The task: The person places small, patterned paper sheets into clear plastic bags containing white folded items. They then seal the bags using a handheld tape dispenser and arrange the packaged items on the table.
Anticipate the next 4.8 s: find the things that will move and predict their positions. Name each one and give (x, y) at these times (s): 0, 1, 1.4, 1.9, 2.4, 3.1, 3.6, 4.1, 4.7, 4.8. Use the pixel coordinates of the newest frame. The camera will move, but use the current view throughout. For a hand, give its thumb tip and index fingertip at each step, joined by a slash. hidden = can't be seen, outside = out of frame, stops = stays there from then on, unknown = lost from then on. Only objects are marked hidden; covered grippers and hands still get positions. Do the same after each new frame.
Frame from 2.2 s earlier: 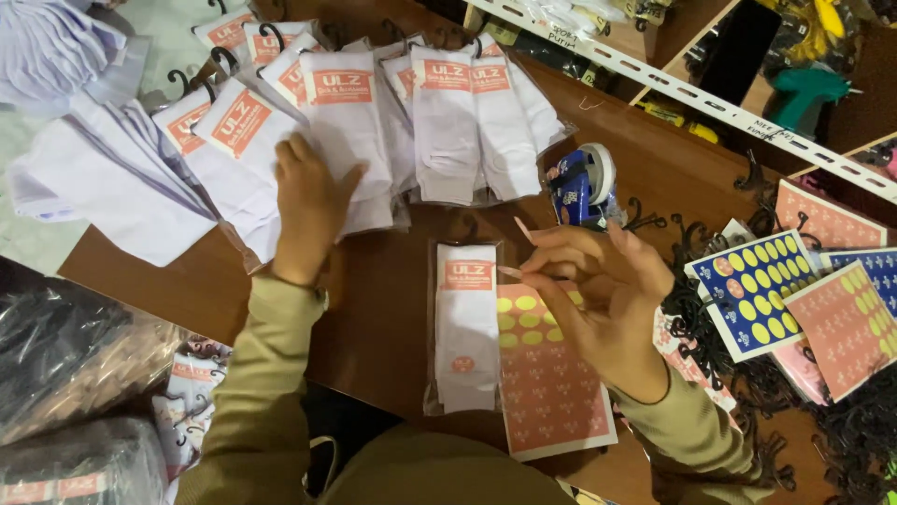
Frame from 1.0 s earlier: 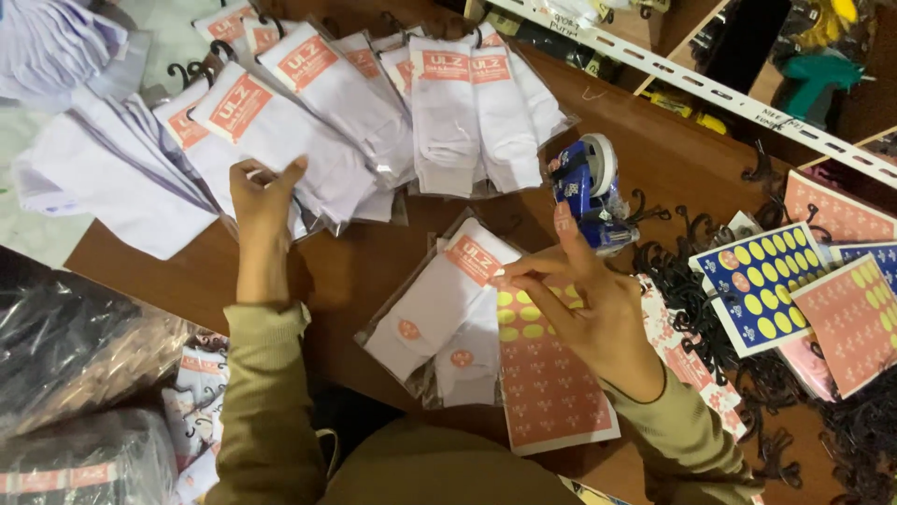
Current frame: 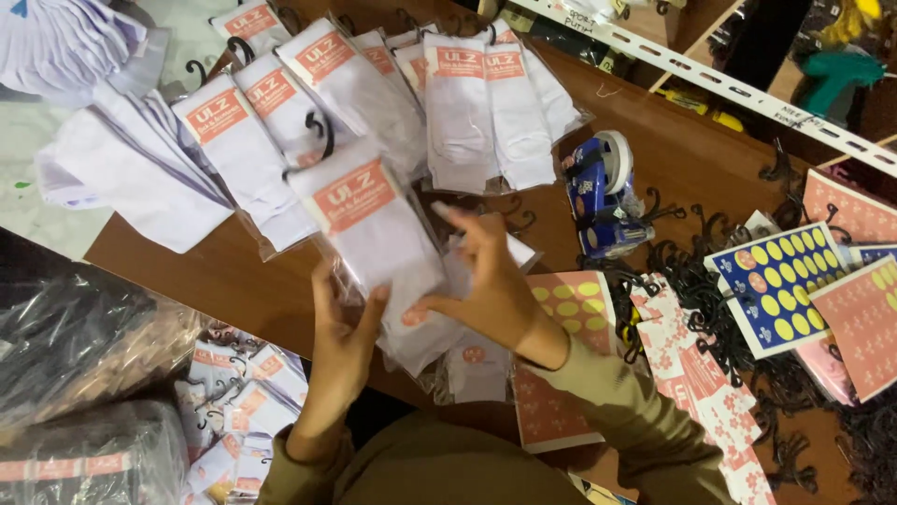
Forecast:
bagged white socks: (469, 281) (469, 281) (469, 281) (469, 281) (469, 281) (469, 281) (469, 281) (469, 281) (531, 298) (524, 294)
bagged white socks: (381, 252) (422, 406) (428, 410) (432, 408) (455, 418) (505, 259) hidden hidden (486, 274) (477, 290)
bagged white socks: hidden (378, 236) (384, 239) (386, 239) (379, 247) (405, 230) (540, 228) (527, 211) (448, 311) (424, 320)
left hand: (386, 285)/(349, 247) (408, 312)/(391, 291) (415, 313)/(404, 296) (412, 313)/(399, 299) (394, 301)/(350, 274) (421, 291)/(393, 241) (515, 270)/(510, 248) (514, 227)/(517, 219) (467, 301)/(434, 258) (446, 309)/(427, 269)
right hand: (414, 310)/(454, 203) (461, 354)/(461, 328) (455, 354)/(463, 326) (456, 347)/(457, 324) (469, 348)/(455, 340) (552, 280)/(548, 269) (529, 305)/(572, 272) (530, 341)/(523, 330) (499, 334)/(525, 287) (478, 350)/(500, 295)

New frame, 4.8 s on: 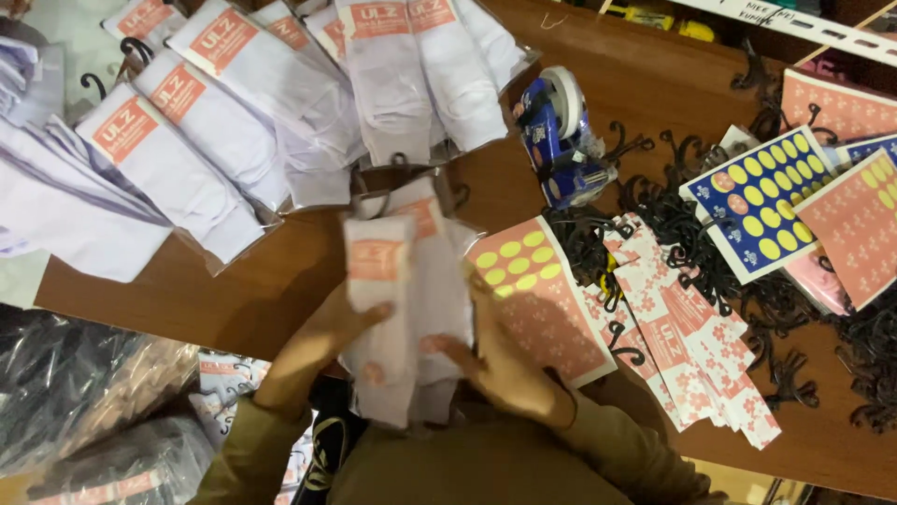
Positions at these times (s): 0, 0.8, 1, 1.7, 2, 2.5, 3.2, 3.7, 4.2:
pink sticker sheet: (540, 309) (540, 309) (540, 309) (512, 308) (501, 276) (477, 331) (476, 358) (504, 325) (595, 298)
bagged white socks: (381, 316) (180, 426) hidden hidden hidden hidden hidden hidden hidden
left hand: (404, 299)/(385, 258) (149, 433)/(128, 456) (200, 394)/(206, 394) (476, 286)/(463, 240) (463, 304)/(454, 241) (455, 310)/(425, 309) (471, 318)/(473, 302) (494, 267)/(500, 245) (420, 97)/(390, 68)
right hand: (436, 340)/(453, 277) (583, 270)/(581, 243) (585, 289)/(585, 262) (580, 275)/(589, 246) (556, 297)/(560, 261) (547, 295)/(542, 289) (486, 325)/(487, 304) (545, 297)/(543, 290) (603, 220)/(618, 172)

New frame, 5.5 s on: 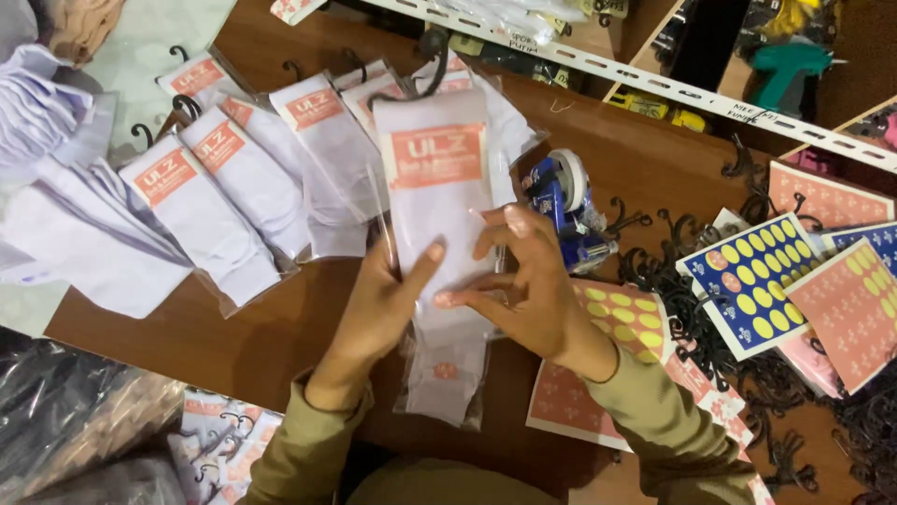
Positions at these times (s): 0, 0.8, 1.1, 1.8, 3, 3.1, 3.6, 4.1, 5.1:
pink sticker sheet: (596, 368) (596, 368) (596, 368) (596, 368) (585, 388) (595, 402) (542, 414) (502, 429) (504, 463)
bagged white socks: (442, 210) (506, 319) stops
bagged white socks: (331, 147) (342, 168) (429, 236) (402, 338) stops
bagged white socks: (371, 112) (371, 112) (371, 112) (396, 124) (452, 314) (443, 311) stops
left hand: (443, 241)/(444, 235) (358, 190)/(346, 171) (427, 278)/(424, 249) (411, 140)/(387, 120) (469, 381)/(459, 324) (487, 403)/(483, 350) (494, 397)/(499, 339) (481, 404)/(474, 393) (502, 416)/(492, 415)
right hand: (449, 305)/(492, 218) (498, 299)/(538, 215) (449, 326)/(520, 235) (534, 286)/(519, 279) (633, 402)/(668, 358) (636, 417)/(674, 372) (602, 415)/(622, 353) (582, 410)/(594, 388) (541, 463)/(529, 422)

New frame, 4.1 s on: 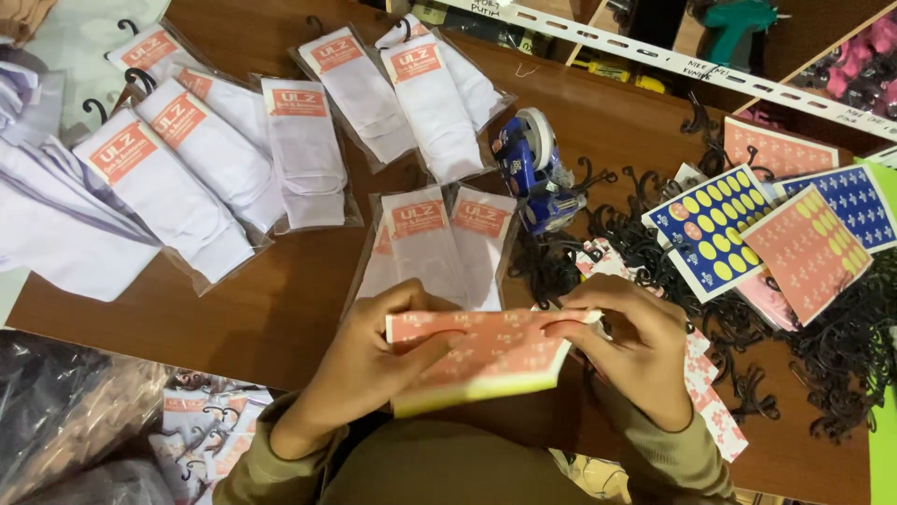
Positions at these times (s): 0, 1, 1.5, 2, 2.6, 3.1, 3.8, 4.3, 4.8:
pink sticker sheet: (479, 353) (483, 389) (614, 311) stops
bagged white socks: (306, 151) (306, 151) (303, 149) (295, 116) (416, 279) (416, 279) (416, 279) hidden hidden
bagged white socks: (164, 196) (164, 196) (164, 196) (164, 196) (164, 196) (209, 182) (317, 285) stops
bagged white socks: (210, 154) (210, 154) (210, 154) (210, 154) (210, 154) (212, 152) (213, 150) (325, 166) (373, 253)
left hand: (458, 333)/(452, 323) (480, 350)/(470, 348) (321, 159)/(308, 153) (306, 142)/(293, 107) (274, 202)/(281, 179) (242, 190)/(194, 168) (258, 170)/(182, 183) (327, 212)/(327, 177) (269, 139)/(227, 168)
right hand: (553, 330)/(563, 309) (518, 381)/(504, 346) (638, 303)/(634, 274) (571, 244)/(637, 186) (473, 255)/(520, 237) (442, 251)/(447, 191) (457, 256)/(460, 192) (402, 277)/(421, 244) (466, 251)/(465, 227)

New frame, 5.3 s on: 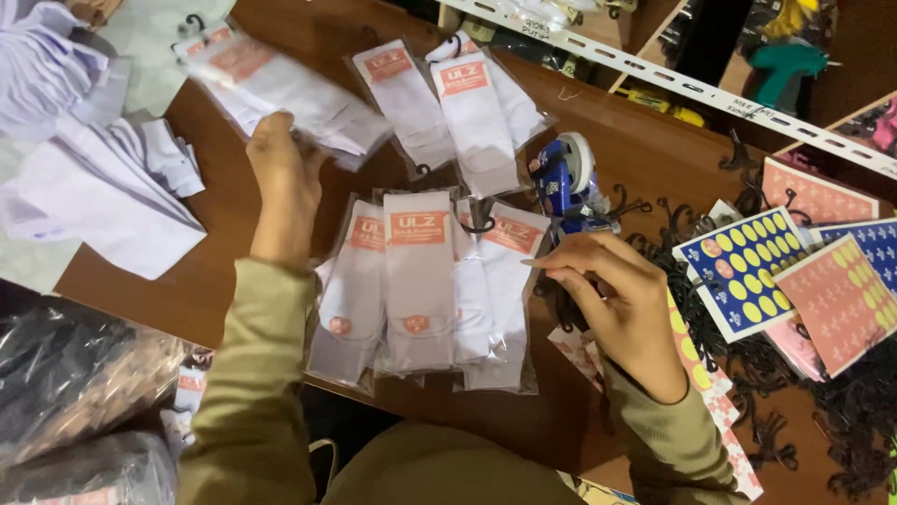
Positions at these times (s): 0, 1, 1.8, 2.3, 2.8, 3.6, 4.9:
pink sticker sheet: (681, 351) (681, 351) (600, 352) (560, 359) (527, 377) (534, 406) (649, 295)
bagged white socks: (287, 98) (444, 238) stops
bagged white socks: (210, 45) (210, 45) (210, 45) (210, 45) (210, 45) (210, 45) (283, 72)
left hand: (293, 117)/(292, 125) (500, 333)/(499, 332) (548, 323)/(549, 278) (509, 331)/(496, 334) (528, 368)/(519, 364) (526, 358)/(508, 351) (303, 83)/(278, 62)
right hand: (549, 264)/(536, 258) (708, 368)/(734, 355) (650, 372)/(680, 323) (621, 356)/(627, 339) (571, 366)/(571, 301) (550, 369)/(546, 333) (600, 191)/(626, 123)

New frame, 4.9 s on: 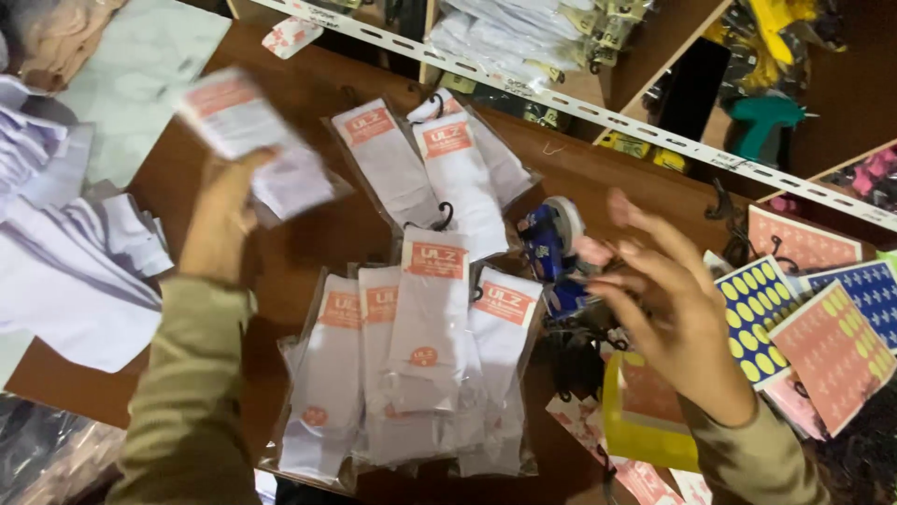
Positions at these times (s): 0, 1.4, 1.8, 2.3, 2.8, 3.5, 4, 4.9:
bagged white socks: (258, 144) (418, 382) (418, 382) (418, 382) (418, 382) (418, 382) (418, 382) hidden
bagged white socks: (462, 185) (481, 132) (491, 200) (487, 371) stops
bagged white socks: (385, 161) (385, 161) (385, 161) (390, 167) (391, 115) (425, 321) (399, 377) hidden
bagged white socks: (498, 154) (498, 154) (498, 154) (498, 154) (498, 154) (472, 153) (307, 226) (384, 366)
left hand: (279, 154)/(252, 132) (467, 135)/(443, 99) (464, 211)/(454, 184) (409, 178)/(345, 156) (401, 130)/(386, 107) (439, 392)/(431, 323) (355, 340)/(304, 225) (379, 371)/(358, 315)
right hand: (597, 297)/(626, 246) (569, 247)/(679, 260) (486, 302)/(630, 264) (543, 300)/(593, 230) (537, 255)/(698, 183) (472, 197)/(457, 130) (393, 312)/(414, 178) (489, 418)/(533, 366)

